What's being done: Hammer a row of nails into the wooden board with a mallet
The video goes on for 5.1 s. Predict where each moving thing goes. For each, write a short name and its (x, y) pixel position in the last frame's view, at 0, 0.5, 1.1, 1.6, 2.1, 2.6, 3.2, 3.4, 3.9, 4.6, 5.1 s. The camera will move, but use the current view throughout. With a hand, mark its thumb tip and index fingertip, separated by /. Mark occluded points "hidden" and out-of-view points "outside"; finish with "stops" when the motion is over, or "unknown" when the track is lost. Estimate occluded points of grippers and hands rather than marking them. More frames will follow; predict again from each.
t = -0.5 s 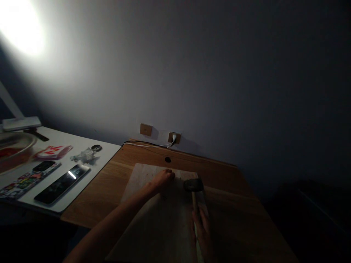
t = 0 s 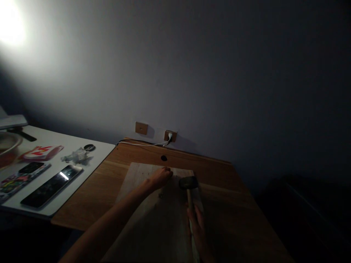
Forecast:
rubber mallet with wooden handle: (191, 205) (189, 206) (181, 195) (183, 197) (185, 204) (186, 205) (185, 205) (185, 204) (178, 191) (179, 196) (185, 207)
left hand: (168, 177)/(169, 181) (168, 177)/(173, 176) (169, 178)/(171, 169) (164, 180)/(169, 172) (160, 198)/(161, 201) (159, 185)/(164, 183) (162, 177)/(164, 179) (163, 177)/(165, 178) (163, 178)/(166, 170) (162, 178)/(165, 169) (163, 198)/(164, 198)
right hand: (189, 208)/(189, 205) (189, 206)/(188, 203) (177, 194)/(179, 191) (178, 194)/(180, 192) (183, 206)/(184, 204) (184, 205)/(182, 205) (183, 205)/(183, 207) (182, 204)/(182, 208) (172, 189)/(174, 190) (174, 196)/(176, 195) (182, 206)/(183, 206)

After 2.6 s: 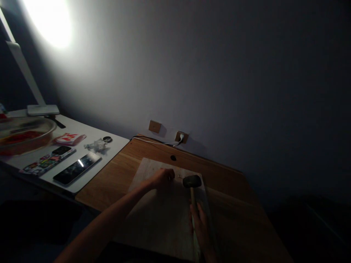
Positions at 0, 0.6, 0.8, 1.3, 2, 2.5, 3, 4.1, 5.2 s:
rubber mallet with wooden handle: (194, 205) (193, 204) (193, 204) (186, 190) (187, 195) (193, 206) (193, 206) (192, 206) (180, 189)
left hand: (168, 182)/(173, 180) (171, 174)/(173, 177) (172, 175)/(174, 176) (172, 175)/(175, 168) (171, 176)/(175, 167) (171, 194)/(172, 195) (165, 173)/(171, 171) (165, 174)/(170, 174) (165, 173)/(170, 166)
right hand: (192, 204)/(190, 205) (192, 203)/(190, 206) (191, 203)/(189, 207) (182, 187)/(182, 188) (183, 194)/(184, 194) (191, 205)/(190, 206) (190, 205)/(189, 209) (191, 205)/(188, 209) (175, 186)/(177, 183)

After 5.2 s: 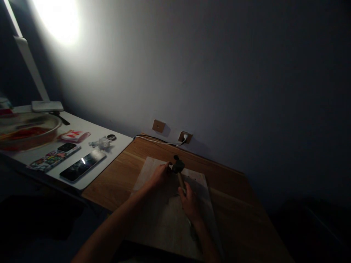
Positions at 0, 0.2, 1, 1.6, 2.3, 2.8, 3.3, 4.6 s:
rubber mallet with wooden handle: (184, 188) (191, 197) (198, 207) (197, 207) (183, 188) (178, 187) (189, 195) (195, 204)
left hand: (168, 173)/(173, 165) (170, 176)/(173, 169) (176, 191)/(181, 194) (164, 170)/(168, 169) (165, 171)/(169, 166) (164, 171)/(167, 163) (167, 175)/(170, 169) (160, 168)/(161, 172)
right hand: (179, 186)/(181, 182) (187, 195)/(188, 193) (194, 202)/(193, 201) (194, 202)/(193, 203) (178, 184)/(178, 183) (173, 186)/(174, 181) (184, 193)/(184, 189) (192, 201)/(191, 202)

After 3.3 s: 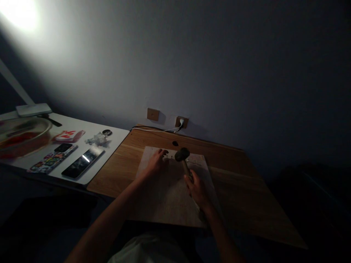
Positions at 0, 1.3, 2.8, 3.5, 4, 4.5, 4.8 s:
rubber mallet with wooden handle: (189, 176) (196, 182) (185, 177) (189, 182) (189, 182) (172, 168) (170, 166)
left hand: (167, 161)/(169, 155) (160, 155)/(161, 159) (163, 172)/(171, 169) (156, 154)/(159, 152) (155, 156)/(158, 155) (156, 157)/(158, 149) (155, 156)/(158, 149)
right hand: (184, 174)/(184, 171) (192, 181)/(192, 181) (180, 175)/(179, 172) (186, 180)/(186, 179) (186, 180)/(184, 180) (167, 167)/(167, 163) (165, 166)/(164, 162)

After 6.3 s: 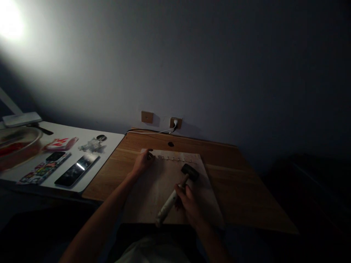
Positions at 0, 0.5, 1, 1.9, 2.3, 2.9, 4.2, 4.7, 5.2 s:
rubber mallet with wooden handle: (178, 190) (174, 188) (174, 188) (174, 188) (174, 188) (188, 188) (195, 187) stops
light wooden board: (171, 183) (171, 183) (188, 185) (231, 187) (201, 185) (181, 181) stops
small metal nail: (179, 159) (179, 159) (179, 159) (179, 159) (179, 159) (179, 159) (179, 159) (179, 159) (189, 157)
small metal nail: (163, 157) (163, 157) (163, 157) (163, 157) (163, 157) (163, 157) (163, 157) (163, 157) (174, 155)
left hand: (153, 157)/(153, 151) (137, 171)/(136, 165) (158, 183)/(161, 176) (209, 199)/(213, 189) (172, 189)/(176, 187) (156, 181)/(161, 177) (169, 158)/(170, 158) (170, 147)/(171, 153) (174, 158)/(175, 159)
right hand: (174, 184)/(177, 188) (193, 197)/(191, 191) (216, 202)/(216, 193) (279, 210)/(283, 210) (249, 209)/(249, 205) (204, 179)/(201, 169) unknown

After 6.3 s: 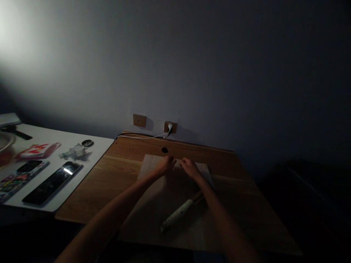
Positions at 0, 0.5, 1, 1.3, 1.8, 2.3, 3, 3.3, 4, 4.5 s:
light wooden board: (174, 194) (174, 194) (174, 194) (174, 194) (174, 194) (174, 194) (149, 185) (131, 183) (134, 183) (168, 200)
right hand: (181, 162)/(179, 166) (166, 170)/(162, 173) (173, 169)/(167, 164) (200, 174)/(196, 171) (213, 200)/(210, 196) (220, 212)/(217, 206) (187, 202)/(186, 197) (167, 202)/(165, 198) (172, 203)/(169, 196) (215, 212)/(212, 208)

